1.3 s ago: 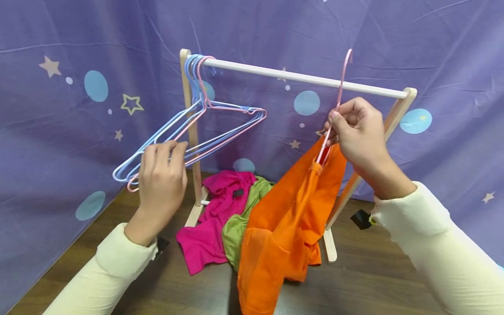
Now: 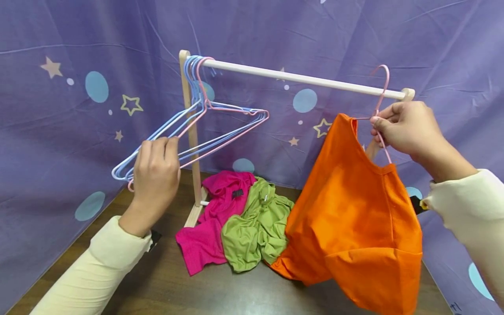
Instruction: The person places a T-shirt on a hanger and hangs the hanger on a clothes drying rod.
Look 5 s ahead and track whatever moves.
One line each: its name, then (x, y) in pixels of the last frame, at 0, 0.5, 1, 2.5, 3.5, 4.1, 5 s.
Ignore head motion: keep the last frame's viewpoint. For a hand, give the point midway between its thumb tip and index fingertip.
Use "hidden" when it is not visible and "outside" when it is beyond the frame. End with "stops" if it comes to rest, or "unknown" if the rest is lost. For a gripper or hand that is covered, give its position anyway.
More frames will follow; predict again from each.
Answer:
orange T-shirt: (354, 219) (351, 224) (350, 226) (343, 212) stops
pink wire hanger: (376, 123) (372, 132) (370, 136) stops
pink wire hanger: (206, 109) (208, 109) (212, 110) (236, 112) (241, 130) (245, 143) (244, 145)
left hand: (166, 142) (169, 146) (177, 147) (199, 154) (205, 169) (207, 177) (205, 179)
right hand: (365, 122) (363, 132) (360, 138) (317, 129) (273, 164) (267, 174) (261, 188)

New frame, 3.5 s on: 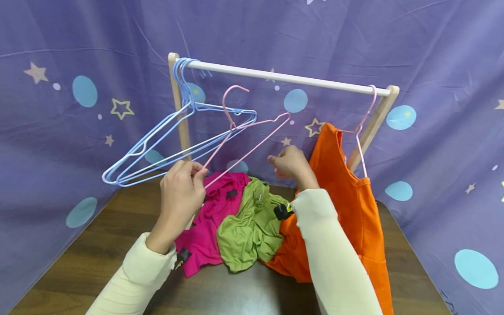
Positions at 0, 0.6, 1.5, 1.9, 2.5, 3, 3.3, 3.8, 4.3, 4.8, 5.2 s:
pink wire hanger: (233, 131) (237, 144) (235, 146) (237, 148) (237, 148) (236, 148) (236, 151) (242, 156) (238, 155) stops
left hand: (198, 171) (200, 179) (198, 181) (200, 182) (198, 181) (195, 182) (191, 184) (199, 188) (197, 187) stops
right hand: (266, 164) (260, 175) (255, 188) (255, 186) (268, 164) (282, 156) (288, 149) (286, 147) (273, 153) (266, 161) (257, 160)

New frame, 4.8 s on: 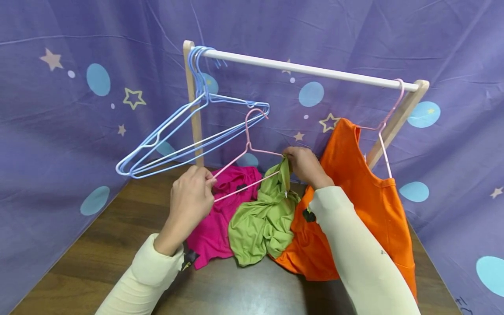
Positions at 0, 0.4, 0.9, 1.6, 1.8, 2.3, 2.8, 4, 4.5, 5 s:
pink wire hanger: (249, 151) (248, 151) (250, 149) (248, 148) (246, 147) (247, 148) (251, 149) (256, 144) stops
left hand: (206, 182) (205, 181) (209, 182) (208, 181) (207, 181) (206, 180) (211, 181) (252, 203) (262, 211) (254, 216)
right hand: (279, 156) (270, 156) (257, 147) (276, 146) (281, 146) (272, 152) (257, 151) (256, 146) stops

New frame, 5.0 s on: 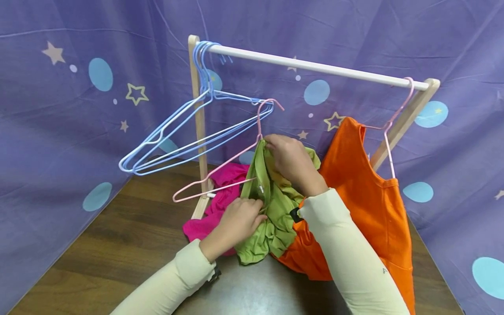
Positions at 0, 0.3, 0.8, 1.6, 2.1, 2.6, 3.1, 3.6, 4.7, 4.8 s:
pink wire hanger: (260, 140) (270, 138) (285, 137) (301, 138) (299, 143) (287, 149) (292, 146) (297, 145) (280, 151) (278, 151)
green T-shirt: (273, 210) (272, 208) (266, 206) (258, 203) (253, 204) (253, 209) (252, 205) (251, 203) (251, 214) (249, 216)
left hand: (257, 215) (250, 212) (242, 197) (216, 181) (206, 175) (215, 176) (203, 172) (198, 173) (218, 178) (219, 175)
right hand: (260, 143) (268, 142) (282, 145) (298, 148) (296, 152) (287, 154) (289, 154) (294, 154) (280, 157) (279, 157)

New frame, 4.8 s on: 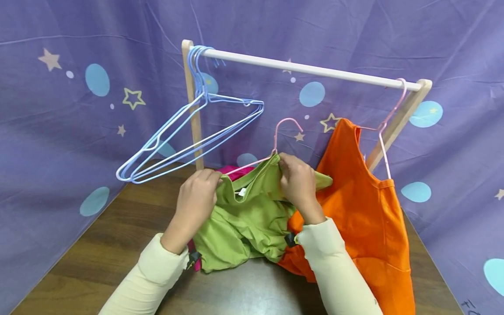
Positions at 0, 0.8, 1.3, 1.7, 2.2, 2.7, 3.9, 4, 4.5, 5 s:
pink wire hanger: (274, 153) (257, 162) (250, 160) (246, 157) (244, 156) (244, 157) (243, 156) (244, 157) (251, 161) (251, 161)
left hand: (215, 178) (219, 177) (211, 173) (206, 169) (206, 169) (206, 170) (206, 169) (207, 169) (212, 171) (211, 172)
right hand: (275, 159) (258, 167) (256, 165) (264, 165) (278, 162) (278, 171) (294, 170) (291, 170) (283, 174) (283, 177)

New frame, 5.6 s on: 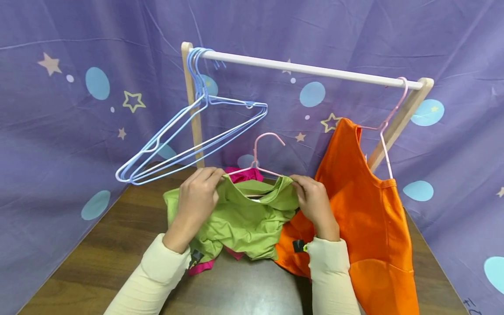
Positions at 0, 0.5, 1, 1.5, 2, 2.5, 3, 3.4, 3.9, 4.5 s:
pink wire hanger: (256, 164) (271, 151) (280, 145) (286, 142) (289, 146) (275, 148) (264, 156) (261, 161) (262, 160) (262, 164)
green T-shirt: (243, 220) (241, 212) (239, 206) (240, 202) (235, 203) (241, 209) stops
left hand: (216, 174) (203, 170) (193, 169) (186, 170) (168, 167) (199, 174) (199, 176) (194, 175) stops
right hand: (285, 180) (302, 174) (308, 172) (310, 171) (310, 170) (303, 171) (292, 173) (290, 180) (290, 174) (298, 176)

